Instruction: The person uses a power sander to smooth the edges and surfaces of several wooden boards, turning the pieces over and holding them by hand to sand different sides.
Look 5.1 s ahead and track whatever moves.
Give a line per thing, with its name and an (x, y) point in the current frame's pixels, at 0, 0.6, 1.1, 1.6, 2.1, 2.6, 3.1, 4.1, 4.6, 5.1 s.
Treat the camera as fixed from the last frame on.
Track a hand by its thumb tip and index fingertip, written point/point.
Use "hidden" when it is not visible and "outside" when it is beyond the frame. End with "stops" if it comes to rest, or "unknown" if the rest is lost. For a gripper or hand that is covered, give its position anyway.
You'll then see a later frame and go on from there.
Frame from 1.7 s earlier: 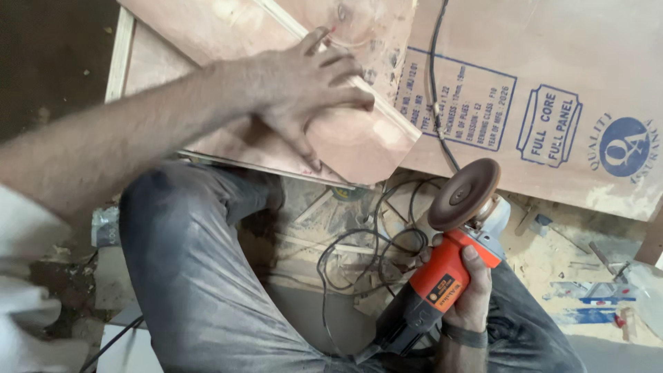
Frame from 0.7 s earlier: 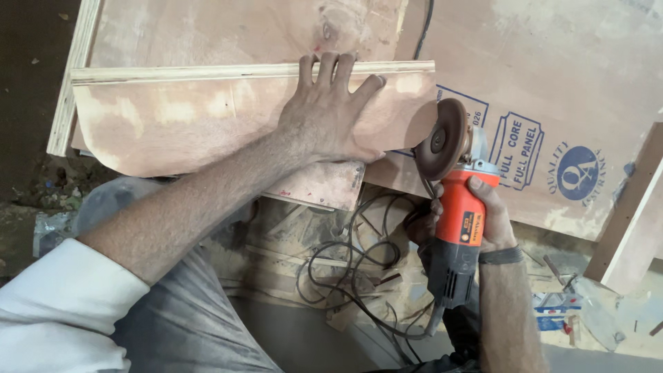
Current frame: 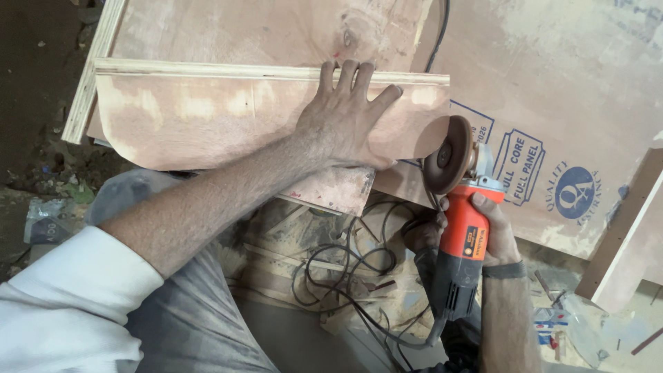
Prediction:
orange angle grinder with sanding disc: (467, 225) (462, 219) (410, 264) (442, 215) (443, 193) (431, 197) (477, 249) (495, 261) (519, 252) (531, 252)
plywood shelf piece with rounded corners: (269, 115) (270, 113) (266, 117) (311, 131) (313, 132) (313, 134) (312, 110) (280, 75) (294, 71) (290, 71)
left hand: (388, 174)/(390, 87) (388, 173)/(391, 87) (397, 145)/(395, 87) (394, 151)/(387, 66) (382, 102)/(391, 64) (385, 103)/(392, 64) (375, 152)/(381, 55) (320, 123)/(329, 53) (332, 124)/(341, 57) (333, 125)/(337, 59)
right hand: (478, 198)/(450, 191) (475, 194)/(448, 187) (430, 244)/(404, 233) (469, 195)/(438, 188) (466, 169)/(438, 164) (454, 176)/(427, 166) (503, 233)/(471, 218) (518, 239)/(510, 222) (504, 227)/(555, 196) (501, 224)/(570, 190)

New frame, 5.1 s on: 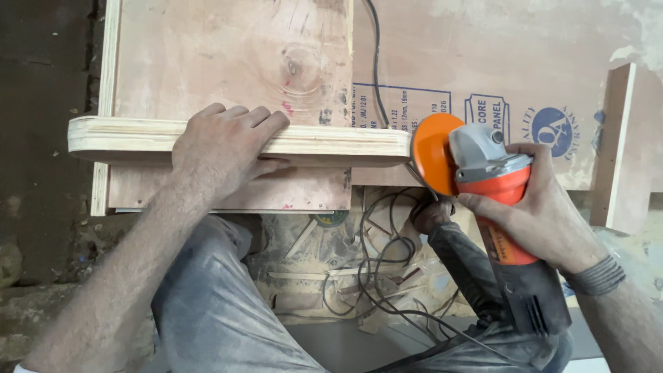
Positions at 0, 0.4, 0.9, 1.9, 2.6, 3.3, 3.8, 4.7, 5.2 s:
orange angle grinder with sanding disc: (501, 218) (499, 215) (487, 206) (477, 221) (468, 212) (460, 215) (463, 227) (422, 191) (272, 181)
plywood shelf piece with rounded corners: (240, 144) (238, 141) (239, 140) (248, 138) (248, 135) (253, 139) (243, 141) (203, 141) (180, 148)
left hand: (289, 171)/(275, 121) (288, 171)/(273, 119) (287, 169)/(272, 121) (285, 169)/(271, 119) (282, 168)/(264, 119) (283, 169)/(264, 122) (254, 168)/(278, 118) (101, 159)/(76, 109) (118, 162)/(87, 112)
right hand: (461, 202)/(517, 150) (457, 205)/(508, 146) (448, 202)/(502, 140) (454, 204)/(483, 165) (449, 194)/(471, 158) (451, 196)/(457, 167) (455, 205)/(465, 177) (379, 191)/(435, 115) (231, 188)/(255, 93)

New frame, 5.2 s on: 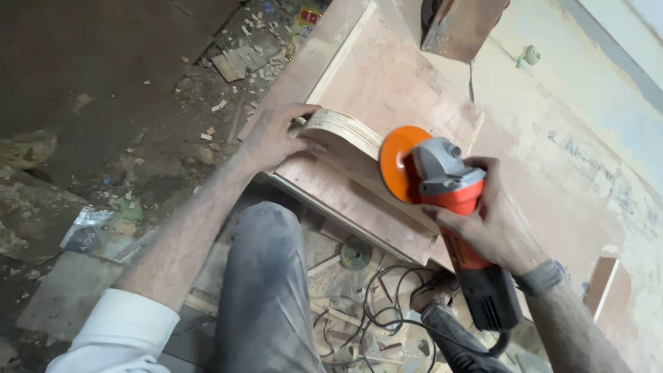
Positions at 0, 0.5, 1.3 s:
orange angle grinder with sanding disc: (461, 220) (426, 190) (497, 263)
right hand: (433, 211)/(472, 165) (403, 190)/(435, 133) (464, 252)/(510, 208)

